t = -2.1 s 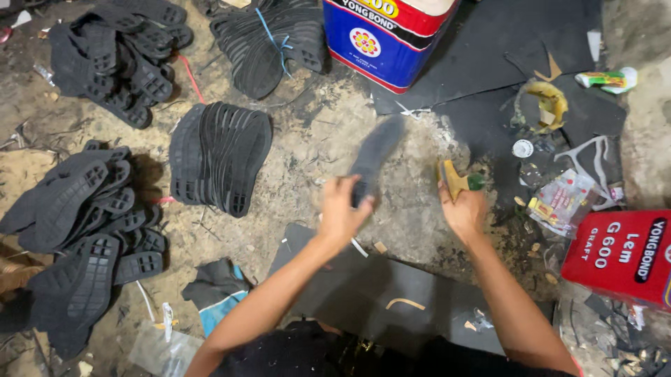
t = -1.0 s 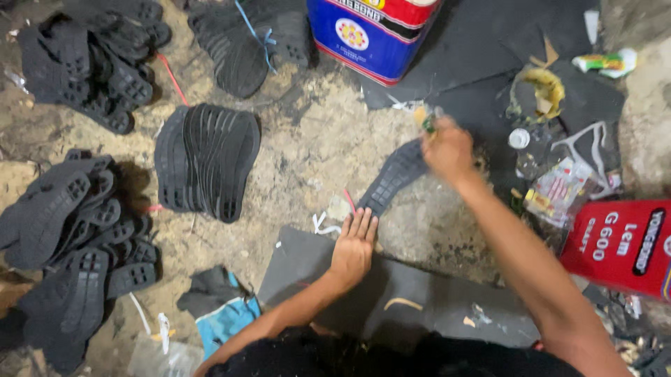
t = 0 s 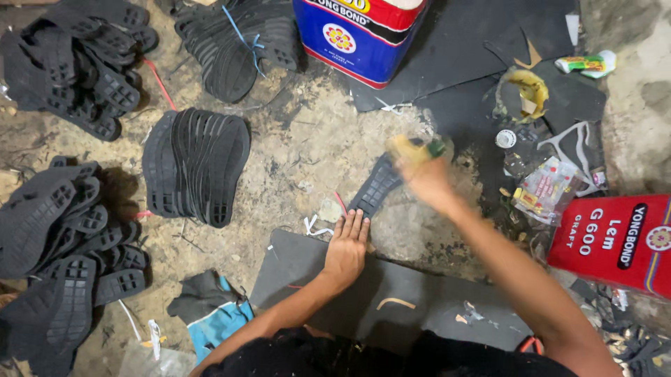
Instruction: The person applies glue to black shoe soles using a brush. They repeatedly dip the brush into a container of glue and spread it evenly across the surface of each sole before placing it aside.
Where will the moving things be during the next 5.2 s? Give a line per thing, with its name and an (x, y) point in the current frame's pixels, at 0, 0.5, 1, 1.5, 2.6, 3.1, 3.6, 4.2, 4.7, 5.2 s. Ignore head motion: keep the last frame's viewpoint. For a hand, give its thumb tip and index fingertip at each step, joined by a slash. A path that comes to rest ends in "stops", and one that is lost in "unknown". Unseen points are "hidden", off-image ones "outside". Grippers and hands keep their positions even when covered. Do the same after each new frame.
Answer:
wide paintbrush with wooden handle: (416, 153) (470, 147) (501, 176) (384, 211) (460, 177) (483, 172) (488, 164) (487, 160) (472, 165) (441, 146)
black shoe sole: (377, 185) (394, 167) (403, 163) (374, 185) (371, 188) (239, 110) (363, 184) (364, 174) (372, 190) (376, 210)
left hand: (362, 244)/(363, 218) (387, 200)/(378, 189) (401, 166)/(391, 153) (352, 254)/(354, 227) (346, 226)/(330, 187) (251, 170)/(234, 144) (348, 224)/(364, 202) (347, 232)/(371, 205) (345, 213)/(342, 196) (358, 233)/(361, 217)
right hand: (403, 162)/(407, 156) (443, 141)/(449, 141) (473, 167)/(478, 167) (374, 210)/(379, 199) (435, 174)/(443, 169) (451, 166)/(456, 162) (456, 158)/(459, 157) (457, 153)/(459, 152) (436, 164)/(444, 158) (418, 156)/(424, 146)

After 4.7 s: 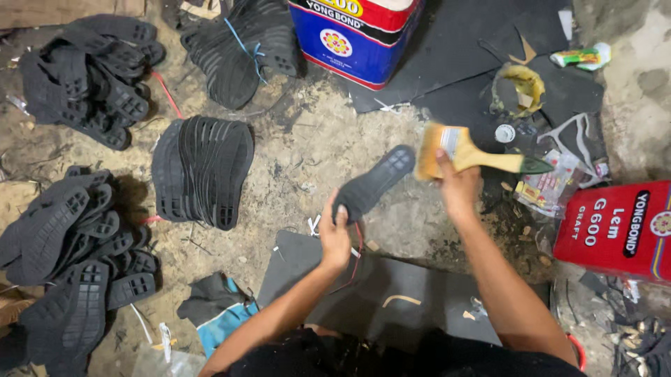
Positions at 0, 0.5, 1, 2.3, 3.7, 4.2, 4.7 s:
wide paintbrush with wooden handle: (470, 156) (439, 139) (438, 172) (414, 120) (454, 161) (450, 156) (454, 172)
black shoe sole: (373, 184) (378, 204) (383, 189) (387, 168) (380, 159) (17, 261) (83, 334)
left hand: (347, 208)/(344, 192) (360, 227)/(363, 211) (374, 237)/(371, 208) (364, 234)/(364, 207) (360, 187)/(358, 176) (91, 286)/(100, 262) (240, 191)/(212, 169)
right hand: (435, 156)/(442, 151) (417, 150)/(422, 140) (414, 167)/(416, 169) (402, 122)/(416, 110) (424, 159)/(430, 158) (423, 156)/(426, 159) (425, 173)/(429, 168)

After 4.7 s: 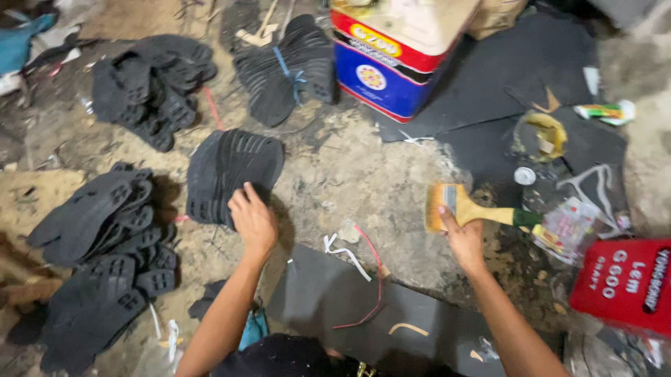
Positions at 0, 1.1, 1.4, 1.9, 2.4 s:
wide paintbrush with wooden handle: (470, 210) (403, 232) (426, 178) (394, 213) (392, 225)
black shoe sole: (261, 178) (406, 205) (401, 210) (406, 201) (407, 203)
left hand: (266, 205)/(245, 181) (381, 273)/(385, 244) stops
right hand: (442, 208)/(446, 204) (400, 227)/(409, 214) (415, 190)/(419, 184) (391, 220)/(389, 209) (386, 240)/(390, 222)

